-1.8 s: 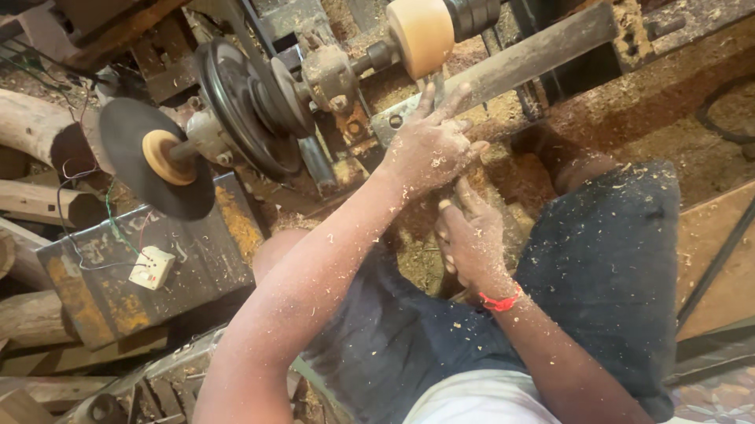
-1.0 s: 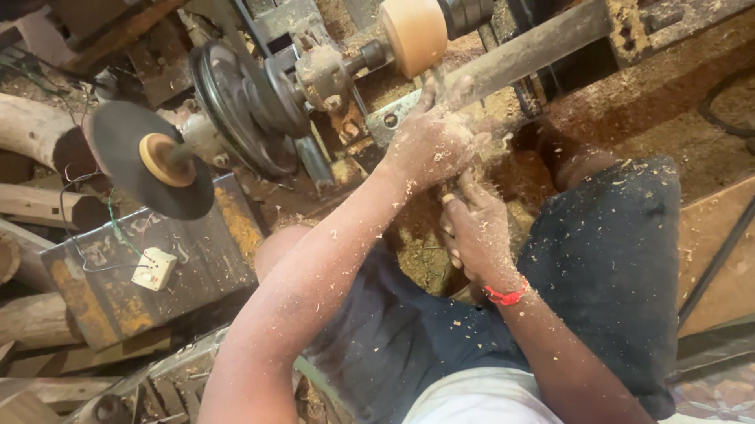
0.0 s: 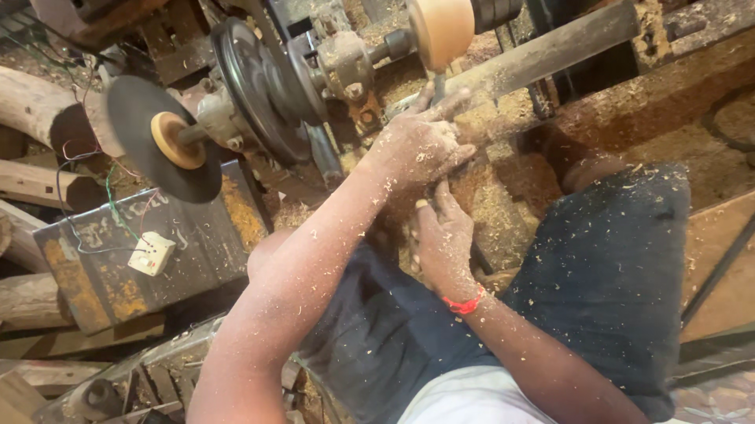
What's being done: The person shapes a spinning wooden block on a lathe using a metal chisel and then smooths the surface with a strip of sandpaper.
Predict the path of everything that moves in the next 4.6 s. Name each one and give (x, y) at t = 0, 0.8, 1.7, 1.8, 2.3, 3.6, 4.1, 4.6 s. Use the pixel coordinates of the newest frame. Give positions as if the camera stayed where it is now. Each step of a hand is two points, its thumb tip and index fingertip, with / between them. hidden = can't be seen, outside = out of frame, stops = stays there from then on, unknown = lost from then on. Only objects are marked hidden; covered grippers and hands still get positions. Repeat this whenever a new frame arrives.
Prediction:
flat metal chisel: (434, 179) (432, 177) (434, 175) (434, 174) (437, 171) (441, 165) (449, 153) (458, 151)
left hand: (465, 156)/(447, 148) (461, 155)/(446, 148) (469, 147)/(444, 144) (466, 147)/(443, 144) (462, 144)/(465, 138) (479, 132)/(453, 131) (478, 126)/(465, 121) (464, 119)/(455, 119)
right hand: (423, 198)/(417, 211) (420, 194)/(415, 198) (424, 201)/(421, 200) (424, 199)/(421, 195) (430, 192)/(422, 203) (433, 190)/(431, 178) (440, 184)/(438, 168) (444, 177)/(437, 177)

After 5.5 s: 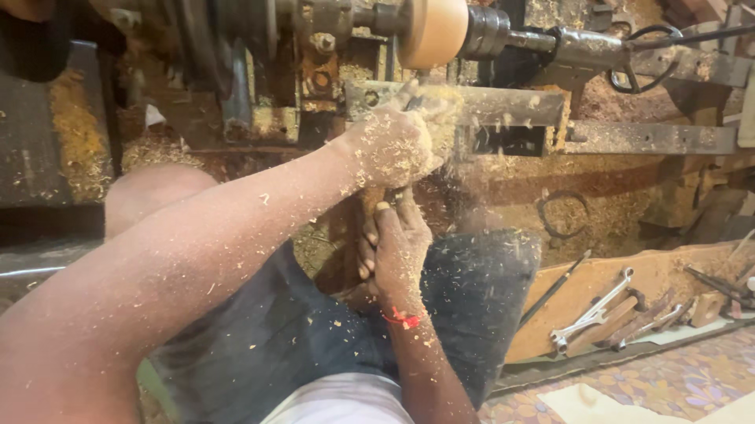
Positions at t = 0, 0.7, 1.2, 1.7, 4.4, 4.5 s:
flat metal chisel: (396, 184) (392, 185) (388, 183) (386, 180) (490, 179) (434, 195)
left hand: (431, 167)/(402, 153) (413, 160)/(400, 156) (414, 164)/(399, 156) (411, 166)/(410, 162) (396, 178)/(362, 182) (393, 191)/(392, 184)
right hand: (380, 206)/(391, 174) (379, 201)/(375, 188) (376, 196)/(371, 191) (374, 194)/(369, 194) (467, 231)/(497, 197) (422, 241)/(447, 201)

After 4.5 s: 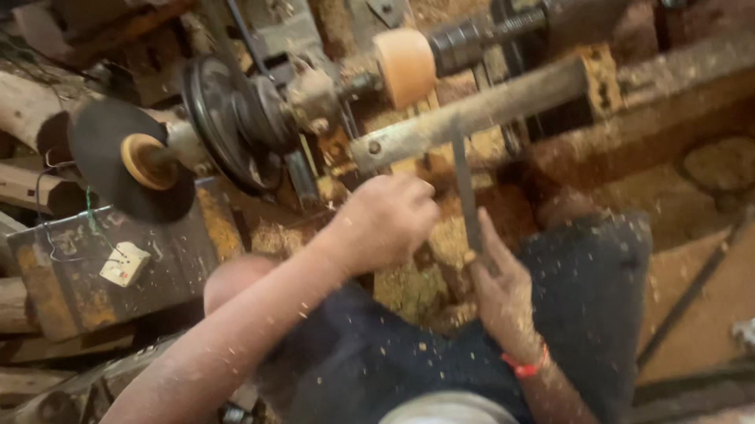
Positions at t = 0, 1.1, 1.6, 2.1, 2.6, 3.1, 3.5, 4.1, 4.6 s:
flat metal chisel: (470, 212) (422, 210) (420, 212) (423, 209) (424, 203) stops
left hand: (419, 223)/(418, 217) (419, 206)/(421, 196) (417, 206)/(422, 194) (422, 200)/(426, 186) (421, 192)/(428, 183) (423, 188)/(431, 178) (428, 185)/(437, 180) (428, 188)/(435, 176) (431, 182)/(435, 174)
right hand: (471, 257)/(486, 213) (405, 251)/(427, 210) (409, 250)/(430, 208) (411, 246)/(432, 203) (415, 244)/(432, 198) (417, 239)/(434, 197) (416, 238)/(435, 193) stops

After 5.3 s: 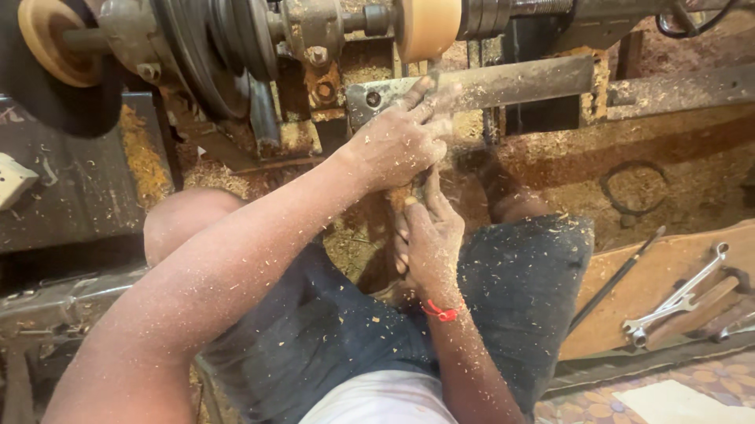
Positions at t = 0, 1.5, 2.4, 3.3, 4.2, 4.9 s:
flat metal chisel: (420, 174) (441, 166) (466, 143) (479, 133) (489, 123) (484, 121)
left hand: (424, 154)/(431, 142) (435, 151)/(454, 132) (447, 135)/(463, 113) (448, 140)/(469, 110) (461, 125)/(476, 90) (462, 125)/(468, 91)
right hand: (408, 205)/(426, 162) (436, 196)/(441, 151) (476, 176)/(466, 133) (495, 164)/(481, 125) (503, 148)/(487, 113) (498, 144)/(480, 106)

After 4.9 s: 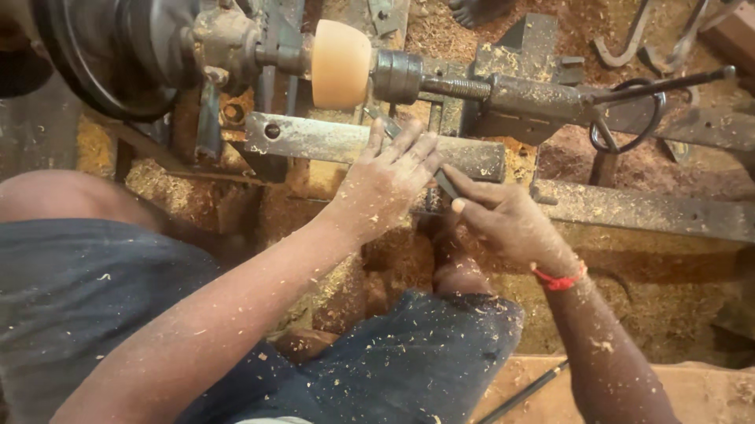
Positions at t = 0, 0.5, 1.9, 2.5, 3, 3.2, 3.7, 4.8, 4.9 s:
flat metal chisel: (446, 184) (436, 204) (406, 223) (399, 225) (393, 230) (389, 234) (462, 316) outside outside
left hand: (425, 183)/(434, 154) (401, 202)/(417, 177) (370, 219)/(380, 196) (362, 222)/(374, 199) (358, 222)/(378, 197) (356, 225)/(378, 200) (360, 282)/(351, 260) (551, 299)/(560, 253) (566, 311)/(567, 271)
right hand: (456, 207)/(445, 169) (425, 231)/(423, 194) (392, 247)/(382, 214) (382, 249)/(377, 216) (377, 253)/(376, 218) (372, 254)/(373, 219) (454, 293)/(478, 269) outside outside

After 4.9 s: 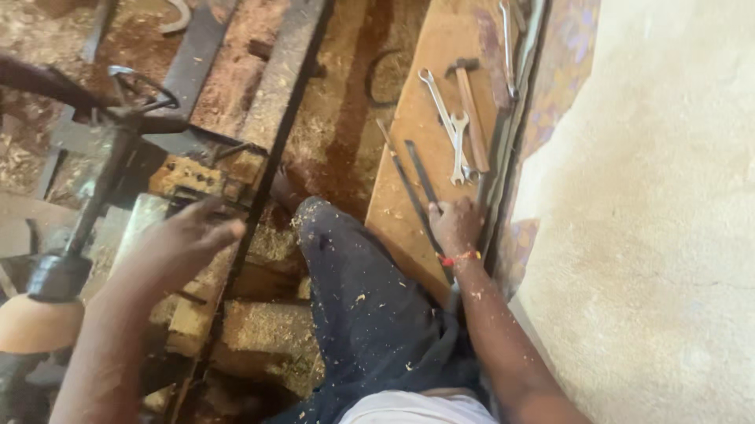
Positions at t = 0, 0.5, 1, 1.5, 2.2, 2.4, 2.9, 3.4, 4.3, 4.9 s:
flat metal chisel: (431, 194) (426, 159) stops
reddish sandpaper strip: (492, 53) (492, 53) (457, 23) outside (196, 186) (313, 86) (389, 71) (216, 287) outside outside
left hand: (217, 231)/(210, 204) (196, 254)/(204, 262) (258, 259)/(248, 245) outside (171, 290)/(127, 269) (118, 363)/(10, 316) (246, 304)/(264, 316) (216, 337)/(194, 303) outside outside/(2, 271)
right hand: (435, 202)/(443, 199) (495, 104)/(505, 99) (478, 61)/(476, 65) outside (268, 284)/(236, 223) (344, 188)/(338, 137) (380, 143)/(385, 69) (306, 309)/(271, 266) (83, 335)/(13, 328) (78, 345)/(7, 337)

